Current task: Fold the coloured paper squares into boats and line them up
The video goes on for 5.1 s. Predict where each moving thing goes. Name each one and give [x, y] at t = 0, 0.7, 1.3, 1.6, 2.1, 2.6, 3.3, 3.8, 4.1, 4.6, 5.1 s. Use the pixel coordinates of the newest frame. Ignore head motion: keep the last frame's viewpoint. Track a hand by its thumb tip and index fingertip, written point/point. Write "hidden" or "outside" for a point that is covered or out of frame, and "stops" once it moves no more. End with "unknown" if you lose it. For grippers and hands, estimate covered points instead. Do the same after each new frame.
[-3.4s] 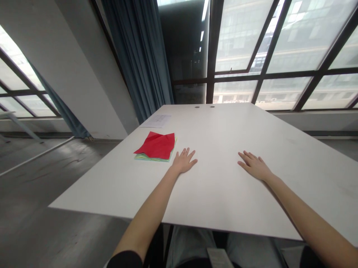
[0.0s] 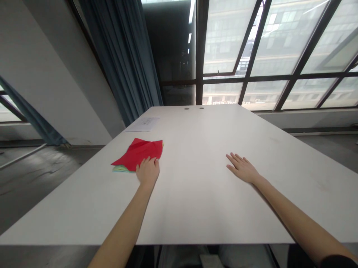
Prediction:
red paper square: [140, 153] [151, 151] [200, 158] [203, 161] [205, 160] [206, 161] [209, 160] [208, 164] [207, 167] [206, 168] [205, 165]
left hand: [156, 160]/[155, 159] [165, 155]/[163, 157] [217, 170]/[216, 171] [193, 167]/[194, 158] [187, 161]/[187, 156] [187, 161]/[188, 156] [187, 159]/[190, 155] [186, 158]/[189, 157] [182, 159]/[188, 158] [200, 168]/[203, 168] [201, 170]/[203, 162]
right hand: [227, 166]/[227, 156] [226, 165]/[226, 156] [219, 164]/[216, 165] [217, 165]/[218, 163] [221, 160]/[221, 155] [223, 159]/[222, 156] [225, 157]/[222, 155] [227, 158]/[222, 157] [228, 160]/[220, 162] [223, 165]/[214, 166] [214, 168]/[210, 161]

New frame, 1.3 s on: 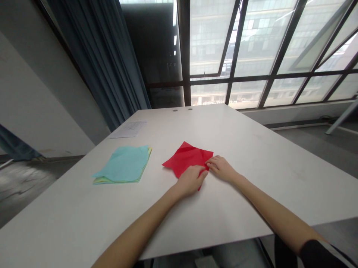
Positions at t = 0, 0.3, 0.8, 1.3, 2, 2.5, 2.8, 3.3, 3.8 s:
red paper square: [187, 160] [192, 163] [194, 162] [195, 162] [197, 161] [196, 166] [196, 168] [194, 170] [194, 167]
left hand: [205, 171]/[205, 171] [182, 170]/[183, 160] [177, 164]/[176, 159] [177, 164]/[177, 159] [176, 163]/[179, 158] [175, 161]/[179, 160] [172, 162]/[178, 161] [189, 170]/[192, 170] [191, 172]/[192, 163]
right hand: [208, 164]/[206, 165] [206, 166]/[207, 163] [210, 160]/[210, 155] [212, 159]/[211, 155] [214, 156]/[211, 155] [215, 158]/[210, 156] [217, 159]/[209, 161] [211, 165]/[203, 166] [203, 168]/[199, 162]

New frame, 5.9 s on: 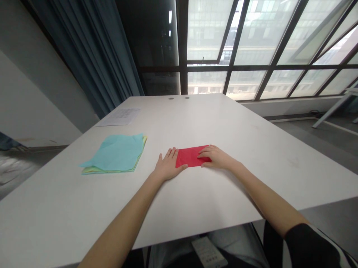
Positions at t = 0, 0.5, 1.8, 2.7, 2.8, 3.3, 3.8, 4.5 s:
right hand: [202, 166]/[197, 158] [202, 165]/[200, 164] [208, 143]/[207, 147] [210, 153]/[207, 148] [208, 154]/[208, 149] [210, 150]/[209, 150] [208, 153]/[208, 146] [211, 152]/[207, 148]

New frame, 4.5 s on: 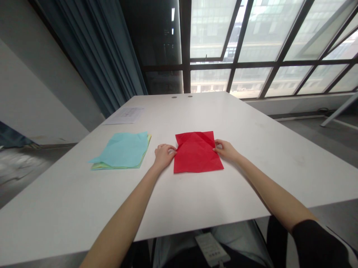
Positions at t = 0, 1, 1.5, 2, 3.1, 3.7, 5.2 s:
left hand: [175, 152]/[176, 151] [182, 152]/[186, 152] [193, 164]/[194, 153] [193, 165]/[193, 153] unknown
right hand: [215, 149]/[211, 145] [213, 149]/[207, 150] [200, 164]/[197, 151] unknown

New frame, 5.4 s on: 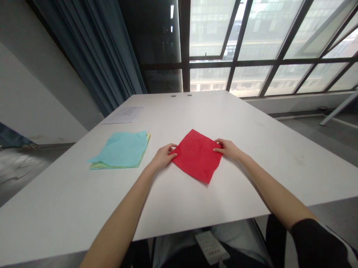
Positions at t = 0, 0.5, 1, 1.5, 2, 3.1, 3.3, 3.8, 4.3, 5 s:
left hand: [177, 153]/[178, 147] [169, 151]/[175, 149] [169, 151]/[175, 152] [195, 161]/[191, 150] [187, 159]/[178, 147] unknown
right hand: [214, 149]/[213, 145] [218, 147]/[215, 146] [220, 146]/[212, 147] [198, 161]/[194, 149] [202, 160]/[201, 147] [209, 161]/[205, 150] [209, 160]/[206, 152] [209, 156]/[208, 158] [211, 141]/[211, 143] [213, 148]/[212, 147]

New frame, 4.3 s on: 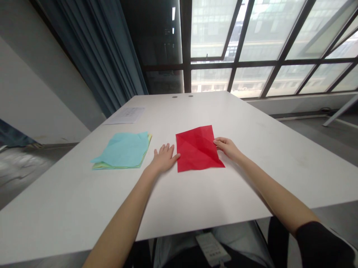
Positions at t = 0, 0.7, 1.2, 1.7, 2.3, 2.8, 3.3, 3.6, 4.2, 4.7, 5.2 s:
red paper square: [198, 149] [199, 155] [198, 156] [197, 155] [197, 155] [198, 159] [197, 161] [195, 161] [193, 160] [198, 162] [199, 148]
left hand: [180, 155]/[174, 146] [178, 157]/[177, 149] [179, 158]/[175, 150] [174, 154]/[176, 147] [170, 151]/[176, 151] [176, 152]/[180, 152] [194, 163]/[192, 151] [190, 163]/[187, 150] unknown
right hand: [213, 141]/[213, 144] [215, 148]/[213, 148] [216, 151]/[212, 143] [216, 149]/[213, 142] [219, 147]/[215, 147] [216, 148]/[210, 148] [202, 161]/[199, 150] [204, 160]/[201, 148] [206, 163]/[201, 152] [207, 150]/[205, 153] [219, 135]/[216, 138]

